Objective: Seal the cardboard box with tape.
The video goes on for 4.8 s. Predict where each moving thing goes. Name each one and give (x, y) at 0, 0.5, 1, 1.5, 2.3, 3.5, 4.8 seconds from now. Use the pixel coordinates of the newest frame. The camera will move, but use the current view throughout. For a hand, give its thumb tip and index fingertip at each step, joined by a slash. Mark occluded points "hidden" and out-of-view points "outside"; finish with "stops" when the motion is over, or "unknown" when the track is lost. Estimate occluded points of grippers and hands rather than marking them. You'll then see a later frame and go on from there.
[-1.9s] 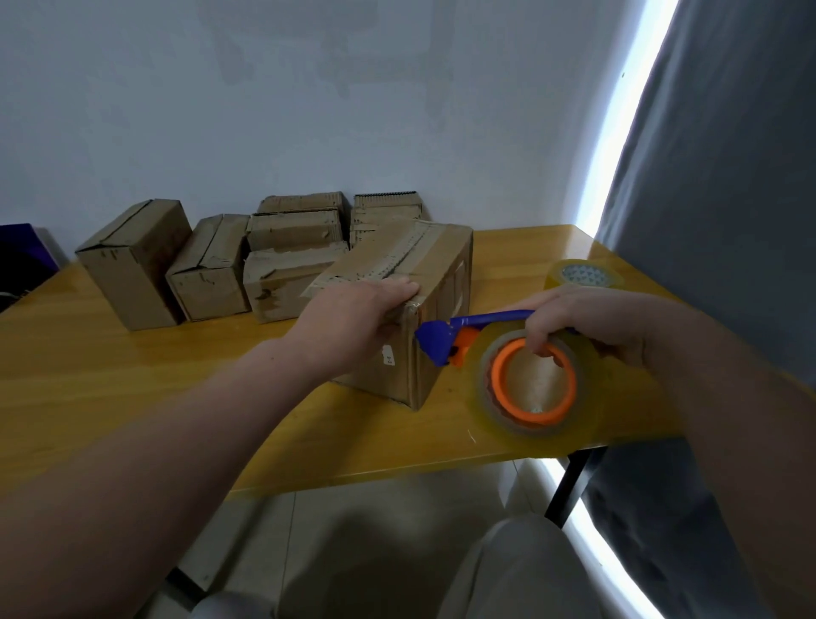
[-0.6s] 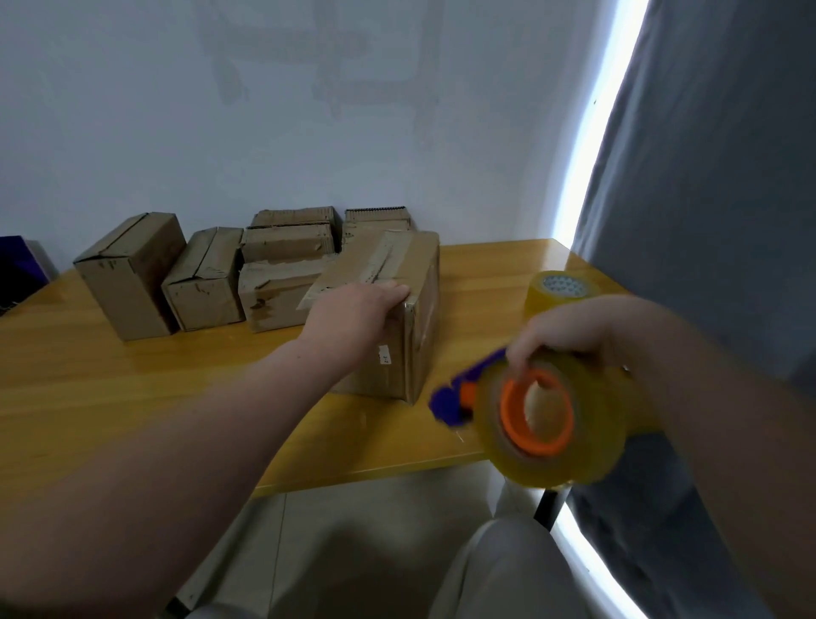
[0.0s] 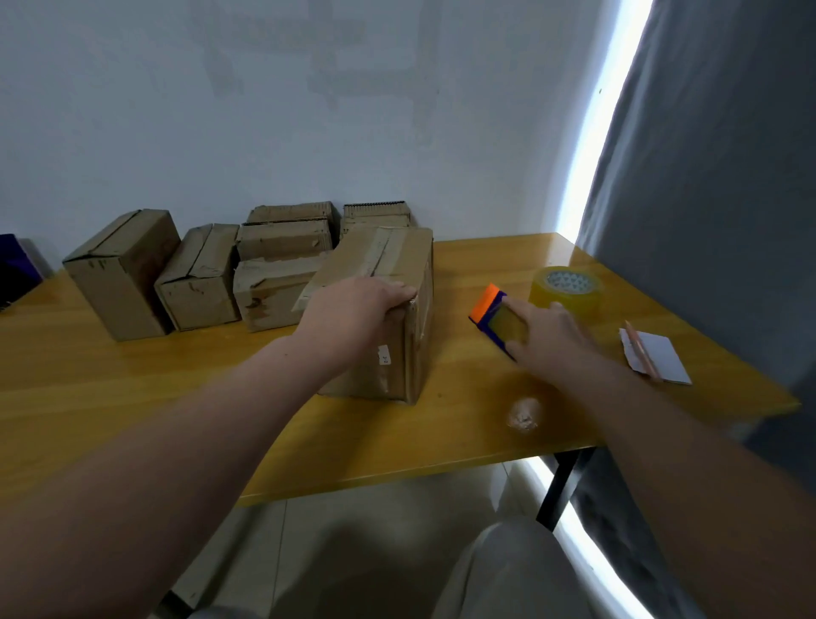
orange and blue tape dispenser with tape roll: (525, 334) (514, 352) stops
left hand: (393, 292)/(422, 272) (404, 309)/(419, 292) (406, 312)/(422, 286) (398, 310)/(424, 291) (387, 312)/(419, 288) (382, 313)/(408, 286) (366, 347)/(293, 294)
right hand: (507, 340)/(505, 289) (413, 330)/(417, 293) (414, 319)/(423, 329) (415, 335)/(435, 341) (386, 378)/(417, 291) (427, 347)/(395, 320) (349, 291)/(355, 296)

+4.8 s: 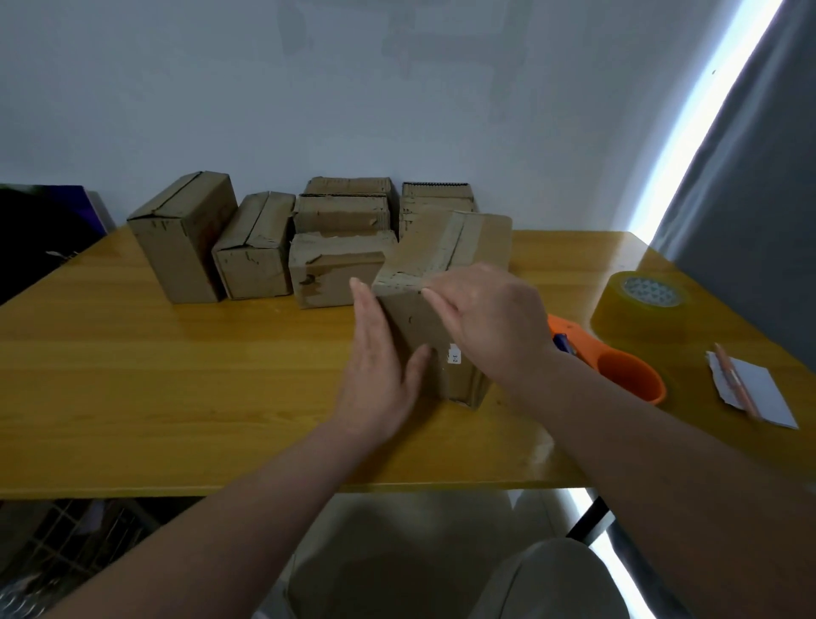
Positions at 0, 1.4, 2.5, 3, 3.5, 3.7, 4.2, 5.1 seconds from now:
brown cardboard box with clear tape: (444, 304) (463, 311) (461, 305) (464, 307) (471, 308) (474, 307) (468, 311) (440, 328)
orange and blue tape dispenser with tape roll: (609, 375) (609, 375) (609, 375) (609, 375) (609, 375) (627, 377) (625, 371) (636, 334)
left hand: (433, 346)/(361, 280) (412, 274)/(415, 283) (383, 233)/(421, 267) (388, 236)/(422, 268) (465, 259)/(445, 269) (508, 274)/(456, 258) (533, 302)/(494, 298) (404, 313)/(428, 266)
right hand: (424, 284)/(426, 288) (474, 342)/(470, 251) (428, 402)/(393, 323) (447, 399)/(416, 326) (541, 393)/(508, 341) (577, 380)/(591, 383) (584, 384)/(584, 315) (581, 328)/(620, 279)

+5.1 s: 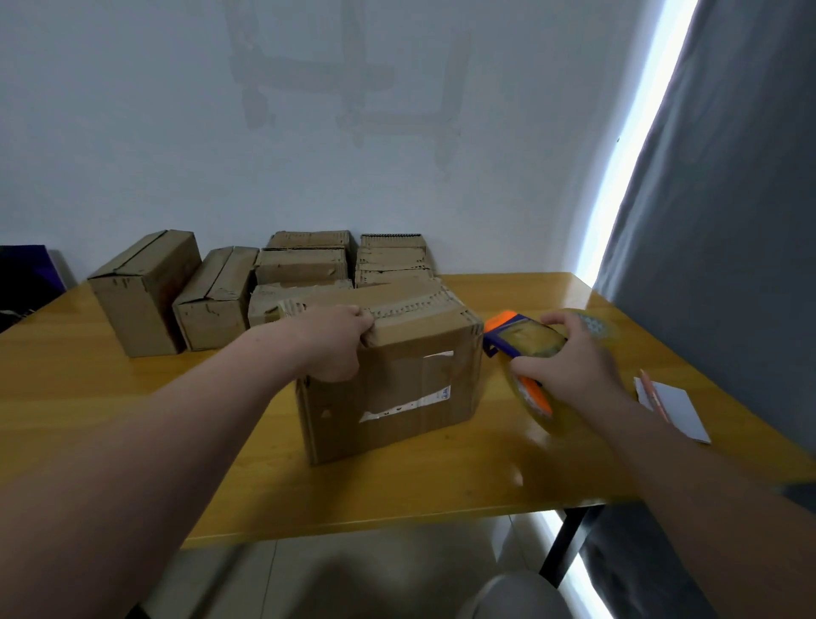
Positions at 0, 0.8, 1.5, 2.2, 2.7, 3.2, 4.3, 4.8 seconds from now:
brown cardboard box with clear tape: (383, 368) (394, 343) (426, 348) (408, 341) stops
orange and blue tape dispenser with tape roll: (538, 364) (557, 349) (537, 320) (503, 299) (492, 319) (504, 315) (535, 347) (538, 348)
left hand: (349, 356)/(373, 312) (499, 328)/(454, 323) (386, 341)/(431, 311) (402, 246)/(407, 271) (405, 276)/(415, 284) (396, 279)/(405, 286) (345, 316)/(348, 331) (340, 302)/(347, 322)
right hand: (508, 362)/(538, 317) (528, 334)/(569, 303) (525, 304)/(568, 264) (515, 309)/(523, 236) (503, 332)/(500, 251) (503, 323)/(476, 233) (541, 352)/(497, 286) (539, 356)/(500, 287)

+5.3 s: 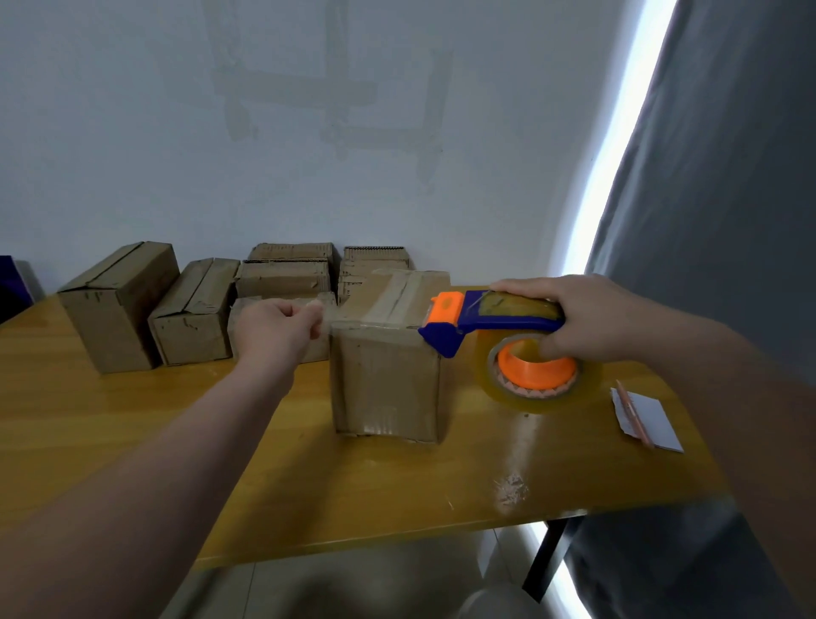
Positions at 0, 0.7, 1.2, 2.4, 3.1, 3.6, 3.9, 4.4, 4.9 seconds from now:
brown cardboard box with clear tape: (390, 354) (390, 354) (390, 354) (396, 356) (399, 357) (405, 359) stops
orange and blue tape dispenser with tape roll: (520, 347) (516, 358) (518, 346) (508, 363) (510, 365) (555, 386) (525, 402) (479, 431) (521, 466)
left hand: (316, 302)/(322, 323) (320, 290)/(334, 303) (321, 306)/(325, 312) (324, 340)/(345, 327) (405, 367)/(423, 330) (406, 371)/(421, 319) (407, 376)/(431, 325) (417, 339)/(429, 325) (417, 339)/(424, 323)
right hand: (519, 349)/(483, 278) (511, 359)/(477, 288) (519, 347)/(481, 276) (510, 370)/(478, 298) (515, 372)/(480, 299) (564, 392)/(527, 320) (530, 411)/(502, 335) (479, 443)/(472, 355) (528, 483)/(507, 387)

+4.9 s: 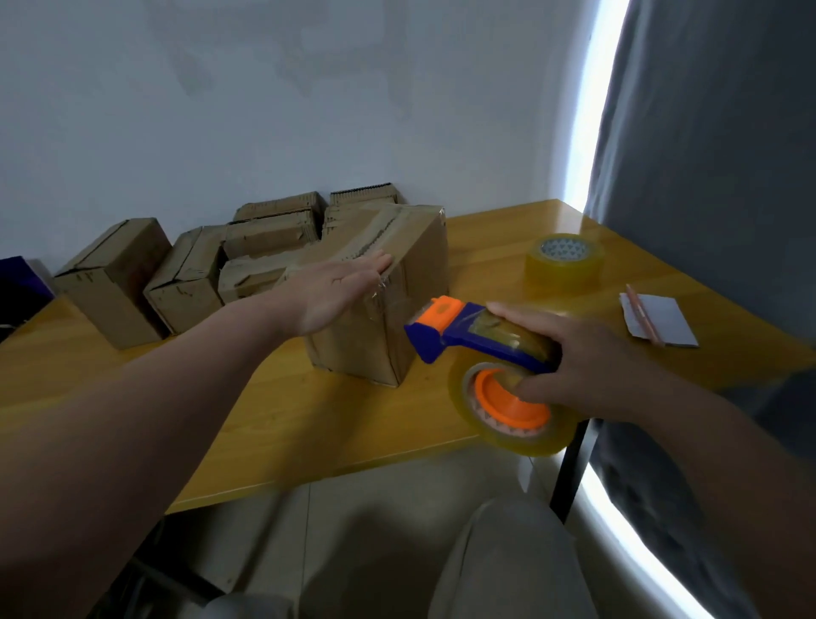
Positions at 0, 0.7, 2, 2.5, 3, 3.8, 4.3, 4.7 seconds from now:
brown cardboard box with clear tape: (374, 292) (372, 291) (368, 289) (363, 290) (361, 289) (355, 287) (361, 287) (353, 289)
orange and blue tape dispenser with tape roll: (497, 375) (464, 353) (502, 307) (473, 318) stops
left hand: (381, 264)/(393, 248) (390, 273)/(391, 257) (376, 284)/(383, 284) (345, 305)/(368, 264) (354, 277)/(369, 264) (354, 276)/(364, 270) (349, 292)/(369, 267) (346, 297)/(370, 248)
right hand: (508, 391)/(479, 299) (470, 341)/(432, 313) (493, 307)/(488, 262) (444, 328)/(445, 277) (386, 373)/(388, 300) (407, 334)/(371, 306) (400, 329)/(363, 302) (403, 325)/(366, 294)

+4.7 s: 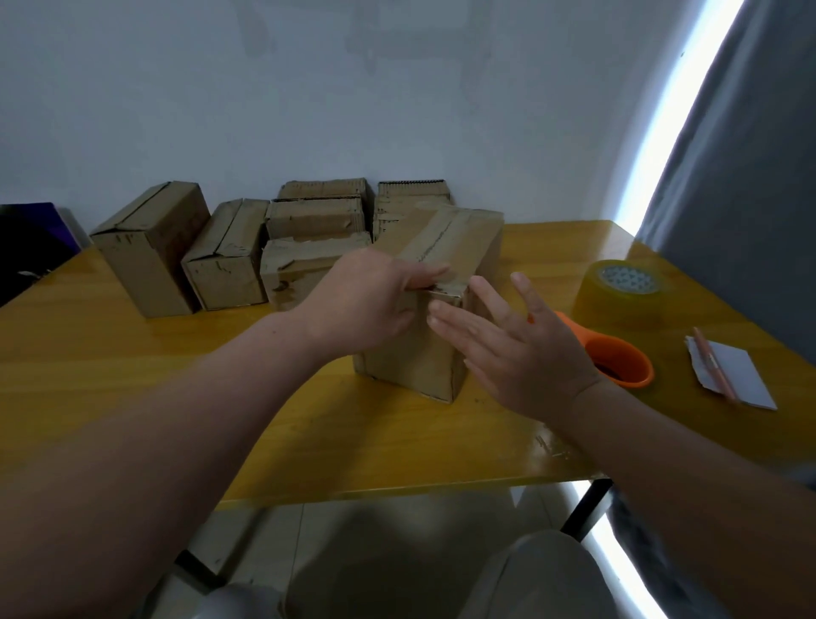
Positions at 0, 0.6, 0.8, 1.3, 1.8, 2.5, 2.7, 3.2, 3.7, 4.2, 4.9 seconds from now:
brown cardboard box with clear tape: (427, 300) (417, 303) (418, 302) (431, 297) (429, 311) (416, 328) (412, 330) (413, 332) (412, 333) (424, 333) (448, 334)
left hand: (417, 307)/(451, 257) (419, 313)/(436, 217) (396, 298)/(363, 207) (415, 276)/(359, 194) (388, 276)/(377, 204) (372, 318)/(382, 290) (346, 290)/(383, 295) (318, 260)/(371, 257) (321, 263)/(372, 257) (337, 269)/(381, 263) (333, 242)/(387, 251)
right hand: (469, 344)/(437, 306) (447, 314)/(463, 297) (459, 270)/(476, 285) (487, 202)/(496, 223) (488, 214)/(493, 234) (409, 363)/(386, 272) (402, 388)/(372, 282) (421, 412)/(377, 298) (374, 411)/(347, 294) (446, 429)/(394, 333) (381, 327)/(457, 255)

